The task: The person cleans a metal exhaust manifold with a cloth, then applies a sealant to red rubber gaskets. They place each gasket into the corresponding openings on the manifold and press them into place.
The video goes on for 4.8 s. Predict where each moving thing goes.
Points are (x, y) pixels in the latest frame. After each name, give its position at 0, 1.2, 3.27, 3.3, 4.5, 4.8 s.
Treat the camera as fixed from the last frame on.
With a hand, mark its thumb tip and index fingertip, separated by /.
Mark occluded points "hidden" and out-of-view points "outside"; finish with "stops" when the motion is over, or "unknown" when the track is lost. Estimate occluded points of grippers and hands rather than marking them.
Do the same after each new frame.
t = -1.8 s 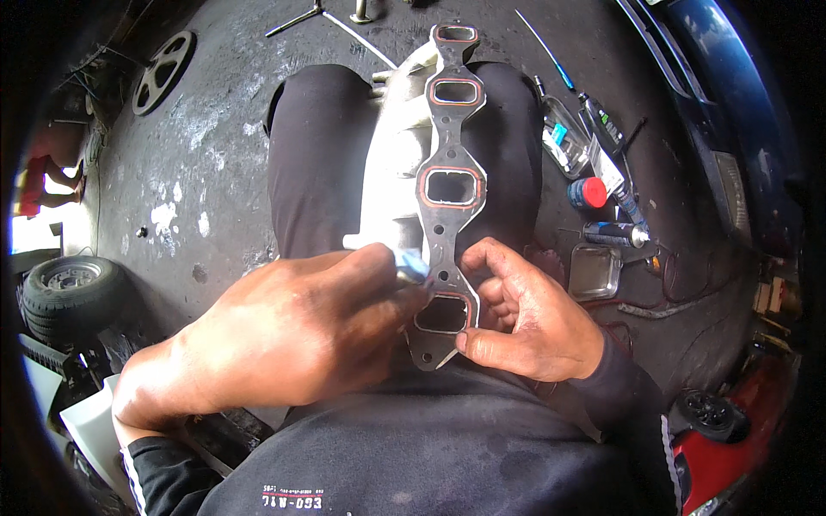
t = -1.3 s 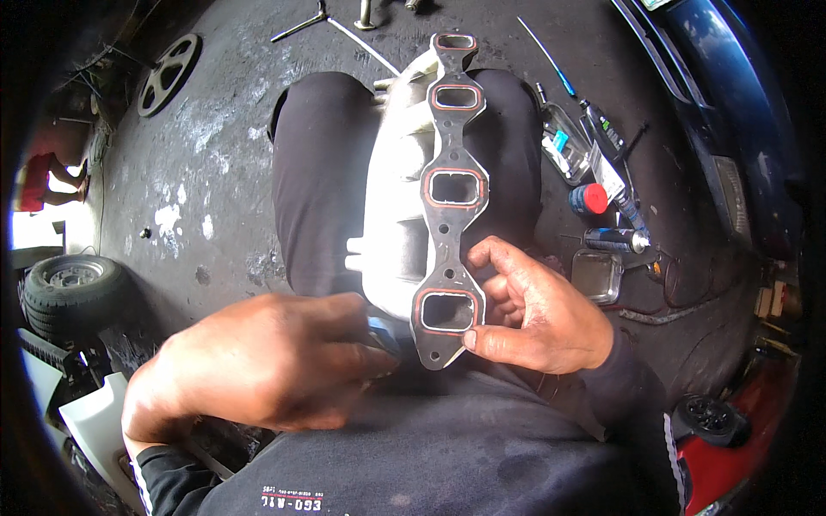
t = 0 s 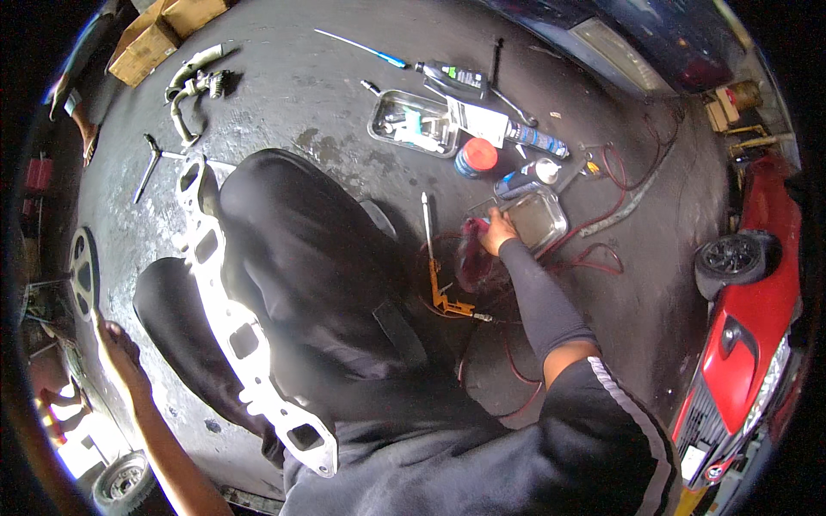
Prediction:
sealant tube: hidden (232, 68) (127, 202) (127, 202) (126, 195) (125, 194)
left hand: (93, 314)/(111, 330) (182, 136)/(145, 79) (128, 194)/(140, 195) (127, 194)/(140, 195) (127, 187)/(141, 186) (127, 187)/(140, 187)
right hand: (478, 226)/(489, 210) (315, 50)/(322, 45) (214, 147)/(216, 146) (215, 145)/(217, 143) (213, 154)/(205, 153) (214, 154)/(206, 157)

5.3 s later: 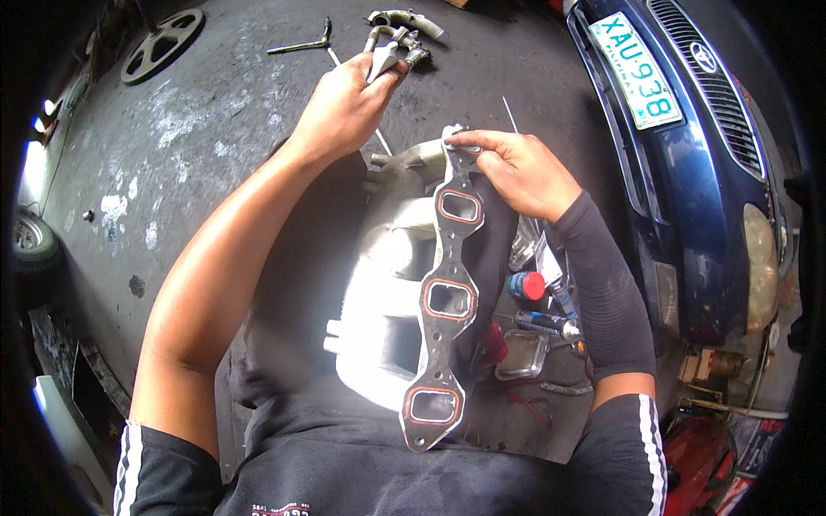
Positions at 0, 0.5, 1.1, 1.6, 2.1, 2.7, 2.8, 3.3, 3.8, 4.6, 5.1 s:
right hand: (483, 154)/(457, 141) (499, 137)/(477, 127) (502, 141)/(479, 130) (513, 150)/(486, 134) (518, 168)/(493, 148) (501, 178)/(476, 151) (495, 172)/(468, 145) (511, 178)/(488, 153) (511, 178)/(487, 152) (510, 165)/(488, 144) (509, 173)/(490, 151)

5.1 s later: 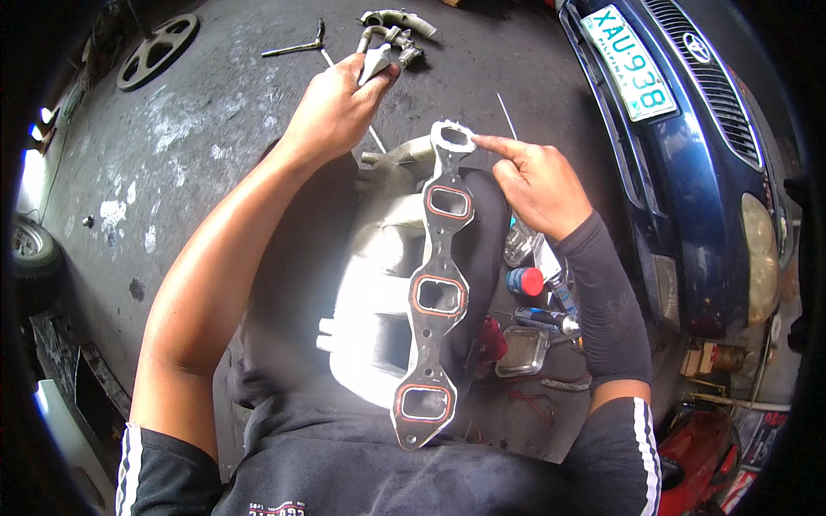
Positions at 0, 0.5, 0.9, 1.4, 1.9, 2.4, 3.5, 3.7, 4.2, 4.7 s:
sealant tube: (376, 64) (394, 84) (401, 91) (391, 80) (389, 78) (389, 79) (390, 80) (391, 82) (403, 97) (404, 95)
left hand: (391, 71)/(376, 79) (405, 97)/(383, 92) (403, 104)/(385, 96) (406, 89)/(387, 90) (413, 89)/(380, 92) (411, 88)/(381, 95) (412, 89)/(379, 97) (412, 93)/(381, 96) (407, 109)/(390, 102) (405, 115)/(386, 104)
right hand: (500, 166)/(481, 146) (475, 129)/(446, 106) (463, 113)/(427, 88) (479, 205)/(433, 182) (474, 225)/(439, 203) (487, 201)/(457, 192) (511, 243)/(478, 202) (510, 252)/(477, 209) (459, 132)/(435, 95) (517, 199)/(477, 180)

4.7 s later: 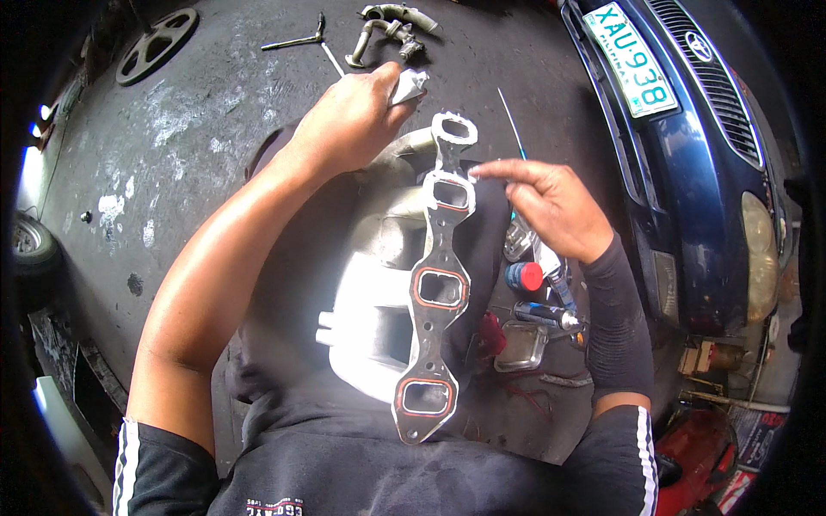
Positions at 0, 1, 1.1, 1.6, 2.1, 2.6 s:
right hand: (518, 192)/(478, 172) (493, 237)/(454, 200) (487, 234)/(447, 199) (508, 235)/(471, 202) (493, 230)/(454, 202) (517, 221)/(480, 189)

